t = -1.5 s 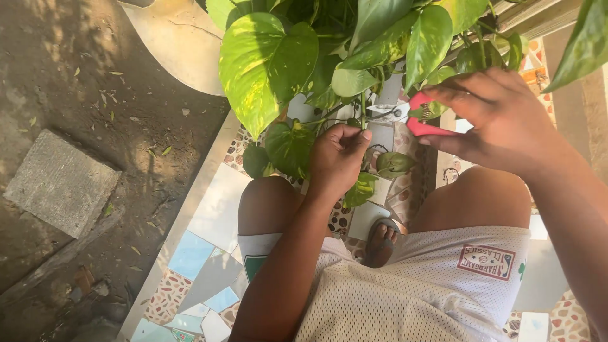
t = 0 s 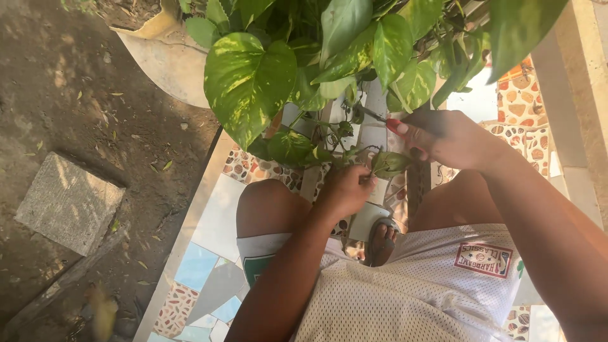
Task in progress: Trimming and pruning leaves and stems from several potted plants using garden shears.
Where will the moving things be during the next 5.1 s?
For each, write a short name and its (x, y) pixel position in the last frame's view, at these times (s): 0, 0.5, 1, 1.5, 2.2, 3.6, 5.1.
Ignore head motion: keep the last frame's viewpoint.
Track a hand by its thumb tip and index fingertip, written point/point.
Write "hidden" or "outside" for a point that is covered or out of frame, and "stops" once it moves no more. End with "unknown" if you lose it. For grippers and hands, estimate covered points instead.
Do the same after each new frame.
red-handled garden shears: (394, 125) (400, 94) (386, 104) (373, 114) (372, 119) (399, 111) (399, 93)
left hand: (377, 177)/(368, 176) (361, 72)/(343, 62) (335, 94)/(327, 90) (337, 115)/(332, 110) (343, 120)/(341, 110) (358, 78)/(355, 61) (342, 67)/(336, 55)
right hand: (398, 123)/(403, 137) (393, 79)/(400, 103) (382, 92)/(391, 112) (370, 98)/(368, 115) (375, 100)/(370, 122) (397, 89)/(393, 103) (396, 82)/(391, 89)

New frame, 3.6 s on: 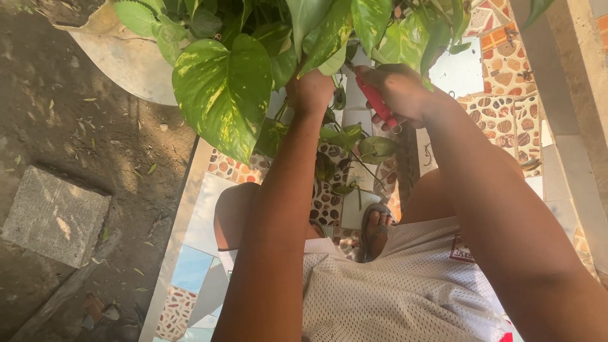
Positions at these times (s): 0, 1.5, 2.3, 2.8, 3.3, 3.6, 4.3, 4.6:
red-handled garden shears: (370, 91) (372, 73) (358, 50) (408, 51) (400, 40) (406, 53) (466, 74) outside
left hand: (327, 60)/(322, 42) (311, 50)/(305, 38) (334, 73)/(333, 83) (339, 78)/(332, 80) (341, 83)/(336, 83) (368, 123)/(361, 122) (416, 47)/(423, 42) outside
right hand: (363, 68)/(363, 84) (368, 61)/(365, 69) (350, 50)/(367, 47) (412, 53)/(432, 56) (403, 40)/(396, 34) (403, 58)/(412, 60) (493, 68)/(457, 80) outside

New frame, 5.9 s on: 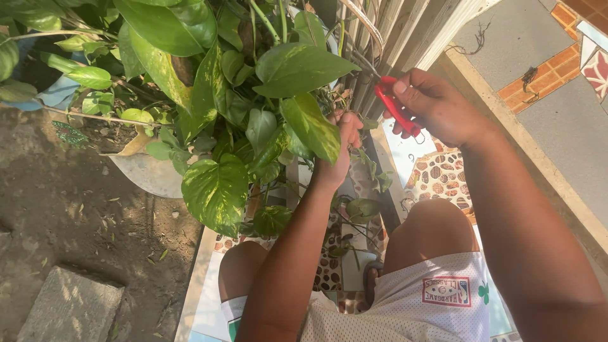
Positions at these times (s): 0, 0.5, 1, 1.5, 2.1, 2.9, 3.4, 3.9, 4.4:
red-handled garden shears: (388, 93) (388, 156) (374, 181) (353, 166) (351, 189) (346, 196) (349, 182) (345, 203) (365, 180)
bunch of thin vine cuttings: (359, 147) (344, 194) (329, 206) (325, 201) (321, 211) (321, 217) (322, 219) (319, 224) (325, 213)
left hand: (350, 116)/(357, 127) (323, 181)/(331, 185) (329, 200)/(336, 204) (329, 201)/(337, 213) (320, 209)/(319, 205) (321, 213)/(314, 210) (319, 212)/(322, 209) (305, 223)/(307, 222) (342, 221)/(319, 195)
right hand: (399, 84)/(390, 95) (392, 151)/(389, 159) (376, 184)/(382, 186) (357, 175)/(358, 166) (350, 193)/(356, 189) (347, 210)/(349, 195) (357, 186)/(356, 182) (343, 209)/(347, 205) (363, 186)/(372, 179)

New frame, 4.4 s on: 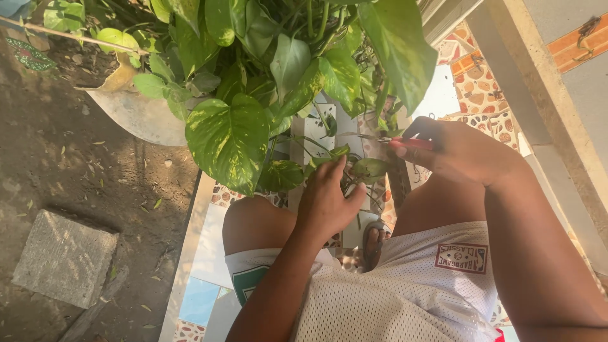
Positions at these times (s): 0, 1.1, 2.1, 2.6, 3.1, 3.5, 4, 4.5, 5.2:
red-handled garden shears: (399, 143) (419, 81) (416, 78) (445, 82) (432, 96) (404, 75) (436, 65) (428, 62) (429, 49)
left hand: (365, 186)/(340, 156) (360, 83)/(367, 83) (356, 99)/(369, 112) (399, 64)/(391, 54) (361, 93)/(367, 89) (367, 95)/(372, 94) (384, 88)/(372, 74) (385, 85)/(379, 75) (375, 43)/(376, 6)
right hand: (399, 149)/(406, 142) (416, 60)/(404, 72) (424, 83)/(418, 80) (463, 74)/(440, 82) (445, 85)/(432, 98) (410, 64)/(406, 81) (447, 59)/(434, 65) (435, 63)/(435, 69) (435, 54)/(437, 56)

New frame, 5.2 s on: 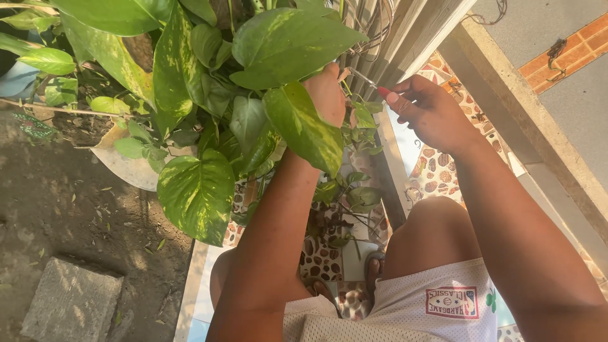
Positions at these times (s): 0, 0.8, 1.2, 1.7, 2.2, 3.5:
red-handled garden shears: (384, 92) (355, 111) (342, 108) (374, 103) (370, 108) (372, 109)
left hand: (335, 90)/(332, 57) (287, 89)/(279, 69) (293, 80)/(278, 65) (336, 140)/(322, 125) (336, 109)/(321, 97) (365, 172)/(356, 161)
right hand: (388, 97)/(394, 97) (364, 96)/(355, 105) (347, 91)/(341, 105) (382, 89)/(378, 107) (372, 108)/(381, 108) (374, 115)/(387, 109)

